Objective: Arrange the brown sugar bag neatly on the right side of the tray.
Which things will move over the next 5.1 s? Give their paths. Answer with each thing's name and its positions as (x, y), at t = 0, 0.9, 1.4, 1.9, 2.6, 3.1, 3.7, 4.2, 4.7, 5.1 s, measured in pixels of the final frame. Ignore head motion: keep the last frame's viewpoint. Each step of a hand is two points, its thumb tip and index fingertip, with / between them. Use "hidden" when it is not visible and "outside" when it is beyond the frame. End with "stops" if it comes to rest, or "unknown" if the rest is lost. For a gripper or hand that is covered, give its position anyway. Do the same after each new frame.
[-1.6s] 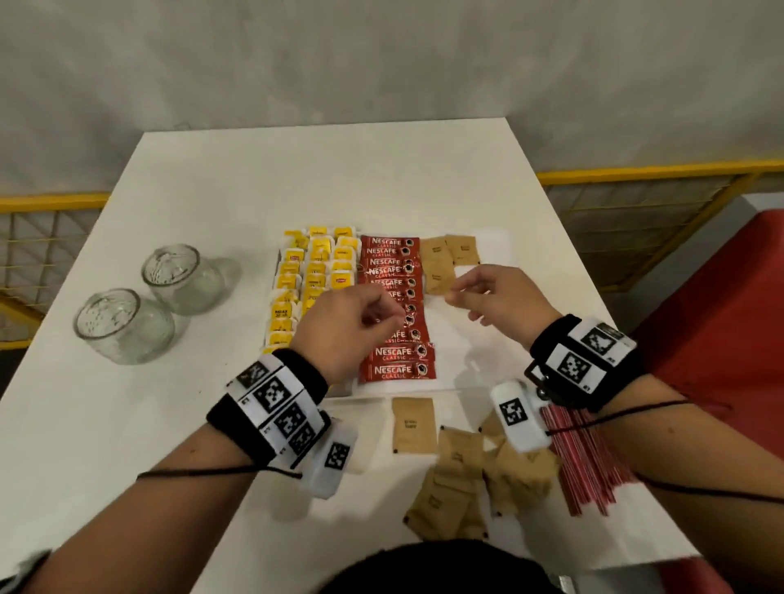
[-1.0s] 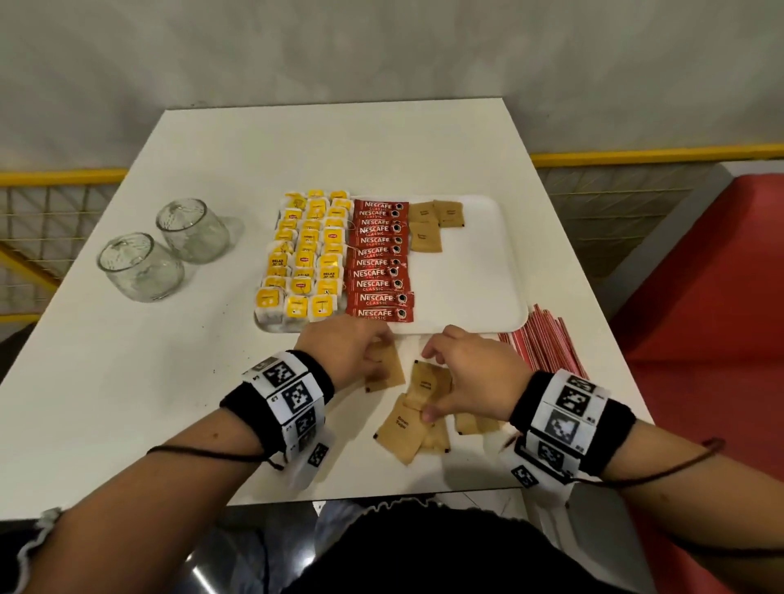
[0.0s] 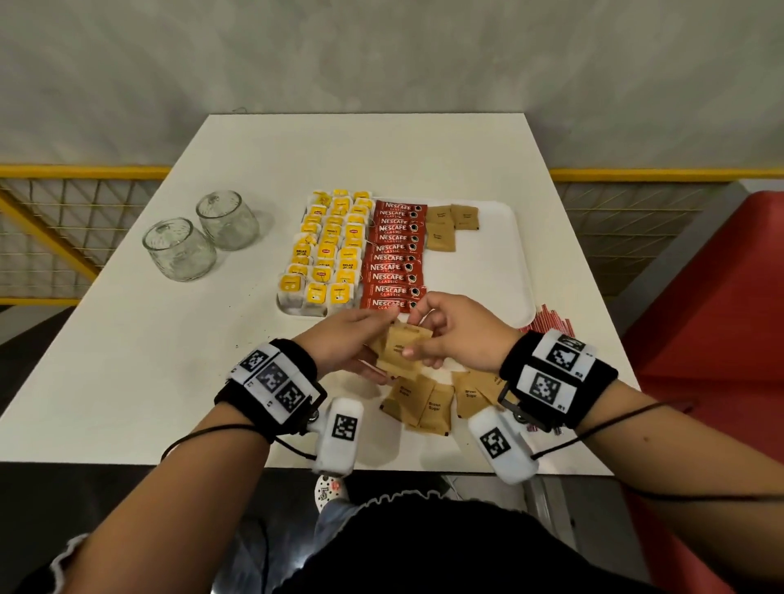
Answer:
brown sugar packet: (382, 353) (357, 320) (359, 290) (360, 242) (367, 235) (364, 227) (378, 237) (377, 224) (351, 222) (357, 237)
brown sugar packet: (405, 347) (372, 334) (380, 307) (384, 255) (393, 250) (397, 237) (417, 266) (413, 218) (448, 257) (440, 257)
brown sugar packet: (408, 398) (406, 377) (392, 343) (464, 247) (470, 236) stops
left hand: (401, 313)/(408, 331) (375, 312)/(368, 315) (384, 290)/(380, 290) (385, 247)/(379, 248) (394, 244)/(387, 239) (392, 231)/(383, 233) (402, 249)/(397, 245) (405, 231)/(398, 220) (358, 232)/(358, 213) (360, 246)/(351, 224)
right hand: (405, 358)/(412, 326) (403, 406)/(409, 346) (400, 337)/(400, 334) (475, 250)/(477, 249) (479, 237)/(478, 242) (414, 233)/(410, 246) (413, 252)/(403, 253) (419, 227)/(426, 231) (457, 250)/(457, 246) (447, 250)/(459, 244)

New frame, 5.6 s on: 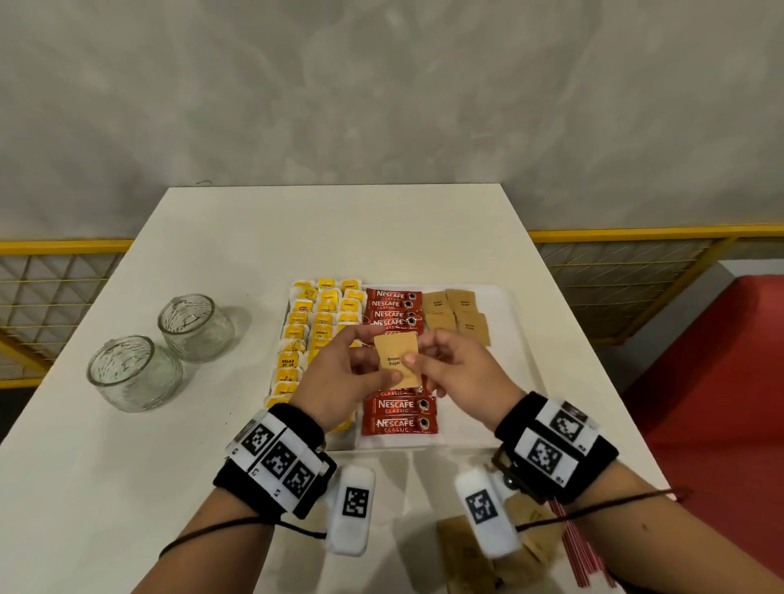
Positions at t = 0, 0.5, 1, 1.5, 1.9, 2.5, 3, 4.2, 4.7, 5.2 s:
brown sugar packet: (398, 359) (483, 356) (476, 353) stops
brown sugar packet: (463, 555) (463, 555) (463, 555) (463, 555) (454, 538) (460, 528) (428, 522) (401, 493) (422, 443) (361, 394)
brown sugar packet: (539, 527) (539, 527) (539, 527) (539, 527) (527, 522) (483, 506) (431, 511) (403, 489) (427, 444) (373, 405)
brown sugar packet: (514, 567) (514, 567) (514, 567) (514, 567) (514, 567) (514, 567) (510, 545) (403, 479) (430, 443) (379, 414)
brown sugar packet: (499, 482) (499, 482) (499, 482) (499, 482) (499, 482) (499, 482) (499, 482) (487, 488) (471, 438) (457, 384)
left hand: (400, 376)/(386, 332) (401, 366)/(401, 346) (415, 377)/(416, 357) (490, 553)/(470, 500) (480, 565)/(453, 501) (495, 476)/(499, 507) (430, 523)/(448, 491) (437, 469)/(433, 461) (460, 446)/(453, 443) (385, 402)/(385, 394)
right hand: (406, 357)/(411, 358) (498, 356)/(496, 360) (486, 346)/(500, 349) (528, 529)/(529, 489) (524, 551)/(530, 496) (484, 519)/(488, 479) outside/(499, 522) (488, 511)/(509, 470) (475, 454)/(485, 446) (466, 382)/(474, 388)

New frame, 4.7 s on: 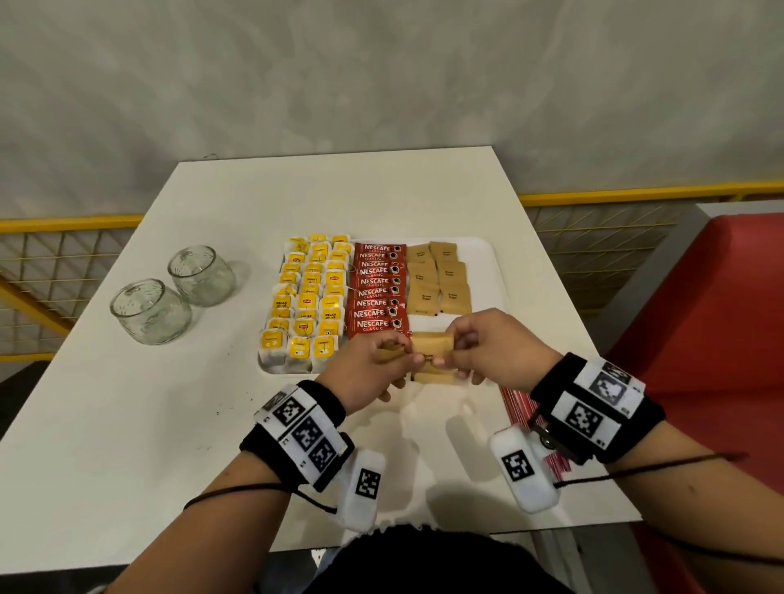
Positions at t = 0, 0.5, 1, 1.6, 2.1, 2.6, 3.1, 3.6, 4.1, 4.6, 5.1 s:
brown sugar packet: (390, 355) (340, 320) (338, 308) (333, 296) (361, 313) (356, 316) (337, 311) (352, 302) (342, 291) (358, 286) (329, 300)
brown sugar packet: (393, 355) (350, 330) (347, 315) (337, 304) (366, 314) (360, 320) (364, 317) (389, 307) (380, 286) (407, 292) (430, 341)
brown sugar packet: (397, 356) (357, 338) (358, 330) (382, 313) (400, 319) (466, 310) (459, 318) stops
brown sugar packet: (432, 352) (432, 318) (428, 322) hidden hidden (424, 320) stops
left hand: (421, 356)/(416, 354) (360, 325)/(362, 322) (367, 324)/(360, 302) (353, 293)/(357, 289) (395, 323)/(397, 311) (359, 307)/(370, 299) (368, 311)/(364, 307) (381, 297)/(373, 297) (376, 289)/(367, 281) (373, 297)/(377, 276) (332, 298)/(332, 293)
right hand: (434, 363)/(443, 356) (440, 316)/(446, 320) (433, 317)/(447, 310) (399, 301)/(398, 301) (408, 299)/(408, 298) (477, 310)/(481, 311) (465, 318)/(472, 317) (394, 305)/(398, 298) (392, 298)/(405, 294) (421, 286)/(423, 284) (444, 341)/(448, 338)

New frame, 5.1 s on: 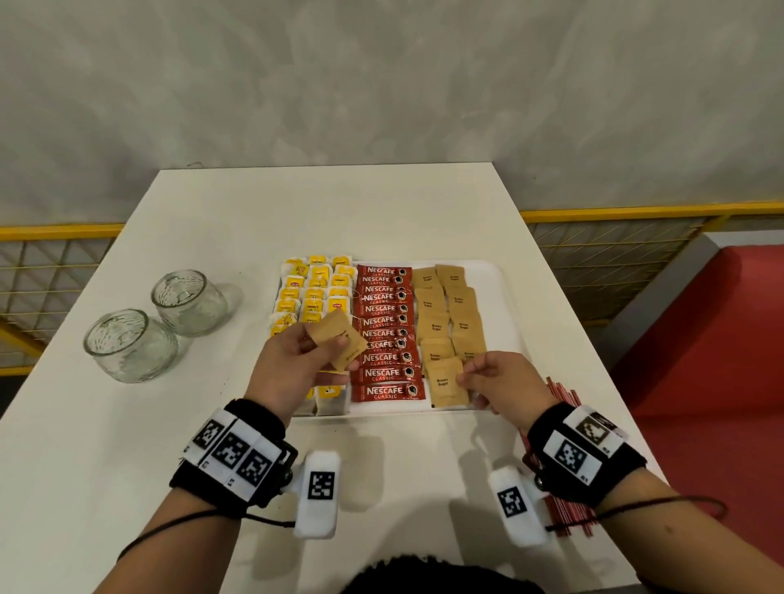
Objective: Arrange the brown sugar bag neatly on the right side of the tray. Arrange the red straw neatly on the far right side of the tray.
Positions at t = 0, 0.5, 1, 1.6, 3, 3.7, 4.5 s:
brown sugar packet: (337, 339) (393, 358) (477, 359) (474, 387) stops
bunch of red straws: (571, 490) (571, 490) (571, 490) (571, 490) (492, 536) (317, 480) (316, 468)
bunch of red straws: (559, 509) (559, 509) (559, 509) (559, 509) (454, 472) (396, 456) (396, 456)
left hand: (342, 338)/(340, 331) (387, 375)/(377, 342) (386, 358)/(384, 342) (398, 402)/(399, 388) (428, 473)/(431, 444) (342, 429)/(348, 415) (405, 386)/(392, 405)
right hand: (458, 379)/(464, 377) (420, 338)/(427, 314) (481, 352)/(491, 344) (492, 363)/(505, 355) (457, 497)/(452, 437) (356, 442)/(378, 430) (380, 335)/(395, 317)

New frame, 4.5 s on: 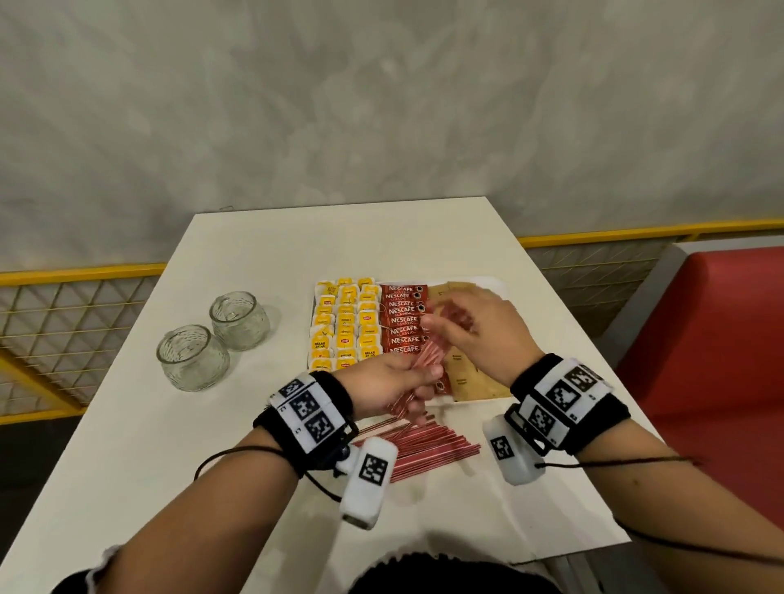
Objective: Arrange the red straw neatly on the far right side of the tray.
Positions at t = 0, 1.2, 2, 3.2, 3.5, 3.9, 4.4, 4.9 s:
bunch of red straws: (423, 367) (490, 337) (485, 338) (488, 350) (491, 328) (481, 345) (451, 326) (481, 298)
left hand: (444, 364)/(435, 378) (480, 355)/(481, 371) (472, 358)/(462, 345) (489, 377)/(477, 383) (485, 367)/(472, 385) (484, 364)/(472, 379) (450, 319)/(445, 335) (479, 327)/(474, 348)
right hand: (423, 320)/(430, 310) (485, 276)/(449, 281) (468, 306)/(477, 332) (451, 324)/(472, 340) (497, 262)/(465, 271) (463, 296)/(438, 295) (430, 398)/(430, 276) (456, 302)/(450, 319)

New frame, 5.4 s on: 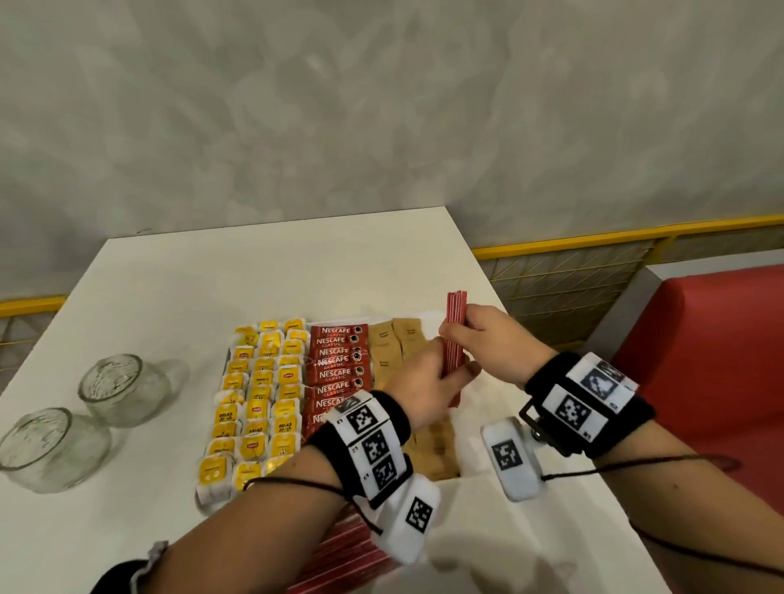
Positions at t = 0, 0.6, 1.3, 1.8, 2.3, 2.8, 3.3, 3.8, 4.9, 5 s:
bunch of red straws: (454, 343) (451, 342) (451, 349) (454, 350) (458, 350) (456, 346) (455, 346) (453, 344) (440, 372) (440, 372)
bunch of red straws: (343, 560) (343, 560) (343, 560) (343, 560) (343, 560) (343, 560) (343, 560) (343, 560) (343, 560) (327, 551)
left hand: (476, 359)/(465, 358) (452, 350)/(443, 335) (454, 372)/(441, 328) (462, 383)/(444, 327) (459, 397)/(444, 320) (453, 387)/(443, 318) (465, 385)/(441, 316) (454, 384)/(440, 314) (308, 546)/(316, 488) (300, 588)/(301, 522)
right hand: (441, 325)/(452, 341) (438, 333)/(447, 337) (459, 359)/(443, 327) (462, 377)/(449, 334) (467, 401)/(450, 327) (452, 383)/(446, 324) (461, 384)/(449, 320) (458, 385)/(449, 313) (344, 579)/(322, 495) outside/(307, 513)

